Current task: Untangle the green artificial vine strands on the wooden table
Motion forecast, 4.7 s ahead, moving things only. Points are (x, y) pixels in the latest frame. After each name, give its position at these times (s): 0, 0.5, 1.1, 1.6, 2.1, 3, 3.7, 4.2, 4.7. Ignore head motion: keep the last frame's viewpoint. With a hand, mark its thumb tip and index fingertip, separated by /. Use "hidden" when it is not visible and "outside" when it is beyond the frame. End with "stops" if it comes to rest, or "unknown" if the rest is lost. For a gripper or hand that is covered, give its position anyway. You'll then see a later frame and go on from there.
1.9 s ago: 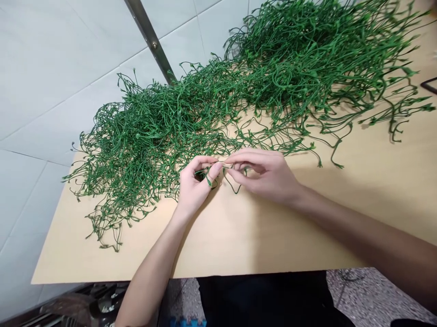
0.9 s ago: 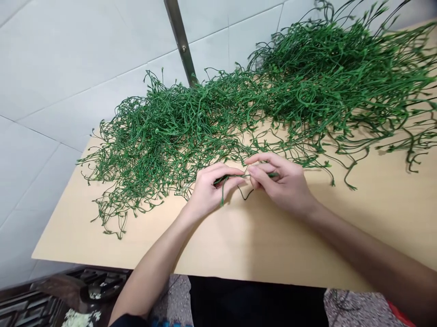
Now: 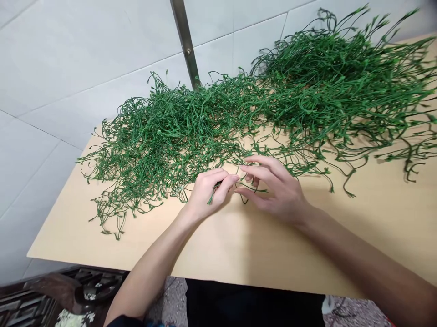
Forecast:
small tangle of green artificial vine strands: (234, 186) (233, 188) (230, 181) (234, 185) (240, 185) (246, 185) (233, 181) stops
left hand: (238, 176)/(229, 195) (241, 179)/(236, 194) (224, 173)/(223, 161) (239, 179)/(228, 169) (232, 182)/(237, 172) (252, 203)/(242, 191) (234, 171)/(229, 173) (239, 179)/(254, 182) (237, 174)/(249, 181)
right hand: (240, 188)/(240, 170) (243, 182)/(240, 186) (247, 173)/(244, 168) (241, 187)/(236, 182) (263, 165)/(258, 160) (274, 162)/(272, 160) (273, 165)/(257, 171) (246, 188)/(231, 171) (237, 205)/(235, 197)

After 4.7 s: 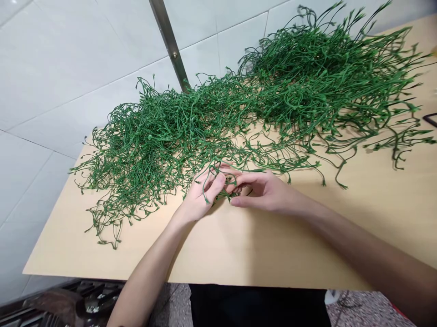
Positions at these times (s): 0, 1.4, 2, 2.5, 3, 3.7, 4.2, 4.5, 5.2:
left hand: (226, 174)/(240, 180) (236, 184)/(248, 178) (238, 185)/(251, 180) (238, 184)/(252, 181) (242, 187)/(253, 184) (243, 186)/(253, 186) (242, 187)/(253, 185) (241, 185)/(252, 186) (235, 181)/(231, 176)
right hand: (230, 205)/(228, 197) (228, 200)/(222, 199) (228, 200)/(219, 199) (228, 199)/(221, 201) (228, 199)/(226, 204) (228, 200)/(224, 203) (227, 200)/(221, 203) (226, 201)/(225, 205) (228, 191)/(230, 198)

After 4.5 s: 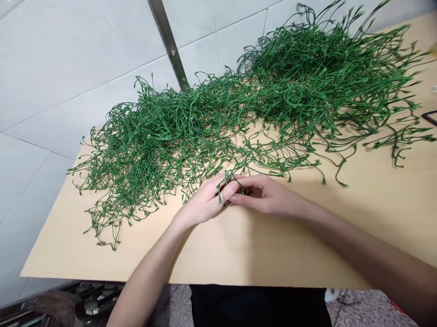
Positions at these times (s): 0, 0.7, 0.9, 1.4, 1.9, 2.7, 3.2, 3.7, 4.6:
small tangle of green artificial vine strands: (231, 185) (226, 187) (225, 190) (223, 188) (219, 184) (215, 184) (227, 194) (231, 195) (233, 194)
left hand: (241, 185)/(252, 186) (235, 180)/(231, 175) (236, 177)/(231, 189) (230, 177)/(222, 170) (210, 166)/(205, 165) (204, 162)/(187, 162) (238, 183)/(224, 179) (234, 184)/(235, 179) (240, 189)/(233, 181)
right hand: (227, 201)/(225, 204) (229, 191)/(231, 197) (227, 191)/(230, 195) (229, 187)/(230, 193) (234, 176)/(231, 177) (228, 190)/(228, 189) (228, 192)/(236, 201) (230, 185)/(230, 189) (232, 178)/(240, 191)

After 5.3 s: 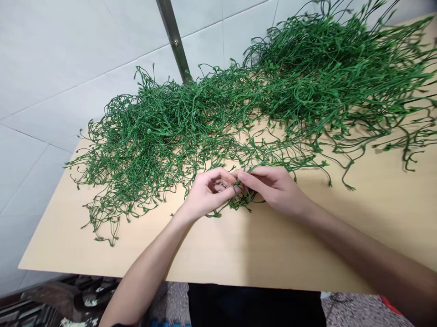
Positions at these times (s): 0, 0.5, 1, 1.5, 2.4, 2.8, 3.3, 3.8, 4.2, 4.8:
small tangle of green artificial vine strands: (237, 194) (236, 193) (238, 188) (233, 180) (225, 160) (230, 154) (229, 150) (232, 162) (229, 159) (233, 160)
left hand: (244, 193)/(233, 187) (244, 190)/(231, 188) (244, 185)/(236, 178) (229, 169)/(224, 173) (221, 134)/(222, 143) (223, 132)/(223, 148) (225, 144)/(226, 153) (234, 149)/(227, 153) (229, 145)/(229, 147) (235, 144)/(233, 148)
right hand: (238, 176)/(250, 194) (229, 190)/(229, 187) (237, 175)/(239, 186) (248, 159)/(242, 169) (223, 160)/(235, 163) (229, 146)/(234, 149) (230, 132)/(226, 125) (240, 145)/(237, 153) (236, 139)/(220, 146) (240, 141)/(233, 144)

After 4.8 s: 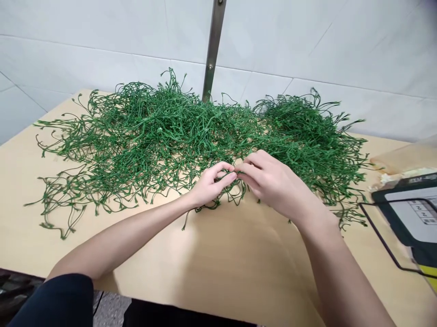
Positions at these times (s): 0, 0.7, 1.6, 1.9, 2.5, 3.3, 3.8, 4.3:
left hand: (240, 175)/(234, 176) (238, 179)/(234, 173) (236, 173)/(226, 172) (232, 172)/(226, 173) (230, 169)/(226, 174) (236, 174)/(229, 176) (234, 172)/(230, 175) (234, 171)/(230, 176)
right hand: (244, 174)/(235, 173) (242, 173)/(228, 168) (229, 170)/(225, 180) (237, 176)/(220, 168) (234, 172)/(232, 170) (231, 166)/(240, 182) (230, 186)/(221, 170) (236, 176)/(235, 178)

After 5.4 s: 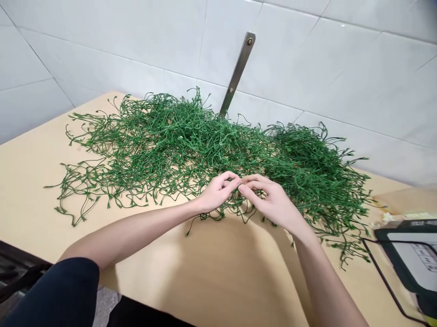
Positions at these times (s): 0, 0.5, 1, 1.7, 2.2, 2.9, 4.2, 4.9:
right hand: (239, 187)/(239, 195) (251, 177)/(247, 189) (246, 185)/(238, 182) (250, 179)/(250, 193) (249, 185)/(249, 182) (250, 178)/(248, 190) (252, 184)/(250, 187) (248, 187)/(246, 190)

